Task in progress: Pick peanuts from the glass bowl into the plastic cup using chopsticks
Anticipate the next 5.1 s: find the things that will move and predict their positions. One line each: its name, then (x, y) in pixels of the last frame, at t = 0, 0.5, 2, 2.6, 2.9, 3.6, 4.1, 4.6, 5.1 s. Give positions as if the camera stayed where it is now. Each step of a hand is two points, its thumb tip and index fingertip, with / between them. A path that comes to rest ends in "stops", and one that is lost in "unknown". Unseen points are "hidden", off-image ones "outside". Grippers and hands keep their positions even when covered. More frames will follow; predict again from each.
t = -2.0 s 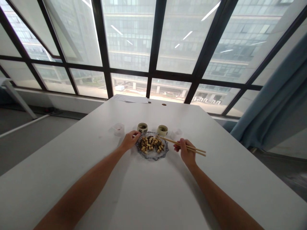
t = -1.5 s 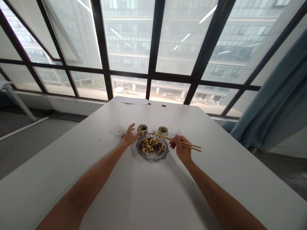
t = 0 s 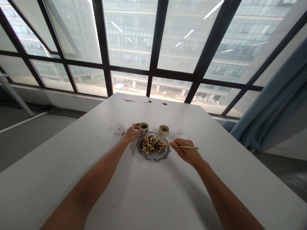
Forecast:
pair of wooden chopsticks: (177, 146) (178, 147) (181, 143) (179, 142) (180, 141) (179, 143) (179, 144) (179, 144) (179, 139)
left hand: (142, 129)/(140, 124) (142, 129)/(140, 124) (142, 129)/(140, 124) (142, 129)/(140, 124) (142, 129)/(140, 124) (132, 131)/(133, 125) (123, 130)/(113, 122) (124, 133)/(120, 123) (126, 132)/(121, 124)
right hand: (170, 143)/(173, 149) (171, 142)/(172, 149) (175, 137)/(175, 143) (175, 136)/(173, 143) (180, 133)/(177, 141) (184, 136)/(180, 142) (185, 136)/(179, 143) (185, 136)/(179, 143) (187, 131)/(180, 137)

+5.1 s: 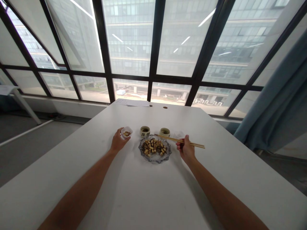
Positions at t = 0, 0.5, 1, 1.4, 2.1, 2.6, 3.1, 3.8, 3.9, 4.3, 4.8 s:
pair of wooden chopsticks: (180, 141) (170, 129) (171, 148) (175, 143) (173, 146) (177, 144) (184, 143) (194, 139) (191, 139) (187, 141) (191, 137)
left hand: (129, 136)/(124, 128) (130, 137)/(126, 129) (130, 138)/(126, 129) (130, 138)/(125, 129) (130, 138)/(126, 129) (130, 137)/(125, 129) (129, 136)/(121, 128) (163, 135)/(159, 126) (165, 136)/(161, 128) (165, 138)/(165, 129) (164, 136)/(163, 129)
right hand: (187, 132)/(181, 139) (167, 122)/(165, 129) (161, 145)/(167, 152) (168, 137)/(170, 145) (165, 142)/(169, 149) (170, 139)/(173, 146) (174, 138)/(177, 145) (184, 133)/(186, 139) (183, 133)/(185, 139) (178, 136)/(180, 140) (186, 129)/(183, 138)

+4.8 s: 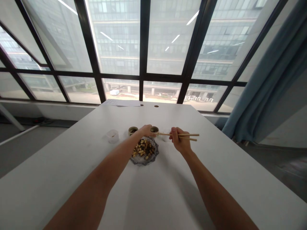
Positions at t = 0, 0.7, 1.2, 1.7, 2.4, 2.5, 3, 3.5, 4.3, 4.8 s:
pair of wooden chopsticks: (177, 135) (167, 138) (172, 143) (174, 143) (174, 143) (174, 142) (136, 132) (164, 142) (158, 143) (165, 140)
left hand: (154, 136)/(153, 128) (122, 136)/(119, 128) (120, 139)/(110, 129) (118, 138)/(108, 130) (118, 139)/(114, 130) (119, 139)/(114, 131) (122, 141)/(117, 132) (119, 138)/(112, 131) (126, 144)/(126, 144) (126, 144)/(126, 145)
right hand: (172, 128)/(170, 136) (163, 131)/(162, 140) (175, 134)/(172, 141) (176, 134)/(171, 142) (177, 134)/(172, 141) (176, 134)/(170, 141) (134, 126)/(134, 133) (153, 138)/(160, 146) (149, 141)/(153, 147) (162, 134)/(162, 140)

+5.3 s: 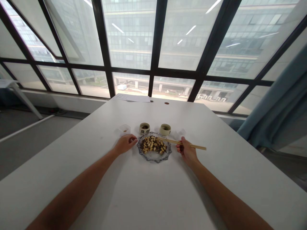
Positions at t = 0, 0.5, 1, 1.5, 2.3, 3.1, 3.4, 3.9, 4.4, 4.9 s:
pair of wooden chopsticks: (181, 143) (184, 144) (184, 143) (199, 137) (193, 137) (176, 143) (183, 141) (179, 142) (186, 139) (184, 144)
left hand: (137, 140)/(136, 140) (137, 142)/(137, 139) (137, 141)/(137, 139) (160, 130)/(157, 121) (167, 134)/(164, 126) (143, 136)/(143, 132) (143, 138)/(143, 135) stops
right hand: (182, 136)/(180, 142) (184, 136)/(181, 142) (185, 136)/(181, 142) (201, 131)/(195, 136) (194, 131)/(186, 135) (169, 138)/(170, 147) (178, 135)/(175, 142) (174, 135)/(173, 143) (187, 129)/(181, 138) (188, 135)/(182, 142)

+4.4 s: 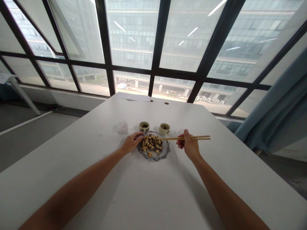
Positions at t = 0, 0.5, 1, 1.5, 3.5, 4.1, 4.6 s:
pair of wooden chopsticks: (185, 139) (182, 143) (182, 144) (182, 144) (179, 139) (185, 140) (179, 141)
left hand: (142, 137)/(143, 134) (142, 137)/(143, 134) (137, 132)/(138, 128) (125, 131)/(124, 119) (144, 126)/(143, 124) (139, 133)/(138, 130) (140, 134)/(139, 132)
right hand: (186, 128)/(179, 137) (187, 135)/(181, 142) (186, 136)/(180, 142) (186, 136)/(180, 142) (175, 132)/(173, 139) (177, 135)/(175, 142) (172, 136)/(173, 145)

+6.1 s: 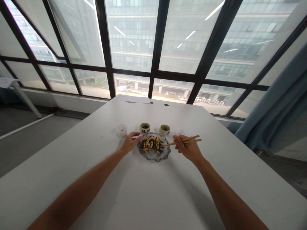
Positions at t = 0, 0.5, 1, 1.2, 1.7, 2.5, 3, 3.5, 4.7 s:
pair of wooden chopsticks: (182, 142) (185, 140) (180, 144) (180, 145) (180, 145) (195, 138) (197, 137) (191, 138) (193, 138)
small dark nut: hidden hidden hidden hidden hidden (171, 127) (174, 141) stops
left hand: (141, 136)/(140, 134) (140, 135)/(139, 134) (130, 133)/(130, 128) (129, 133)/(123, 125) (126, 132)/(118, 122) (149, 130)/(145, 121) (166, 134)/(164, 124) stops
right hand: (174, 136)/(175, 145) (180, 131)/(178, 141) (185, 137)/(180, 143) (184, 137)/(180, 143) (185, 138)/(180, 143) (204, 133)/(194, 138) (204, 129)/(193, 134) (185, 133)/(188, 141) (191, 131)/(188, 139)

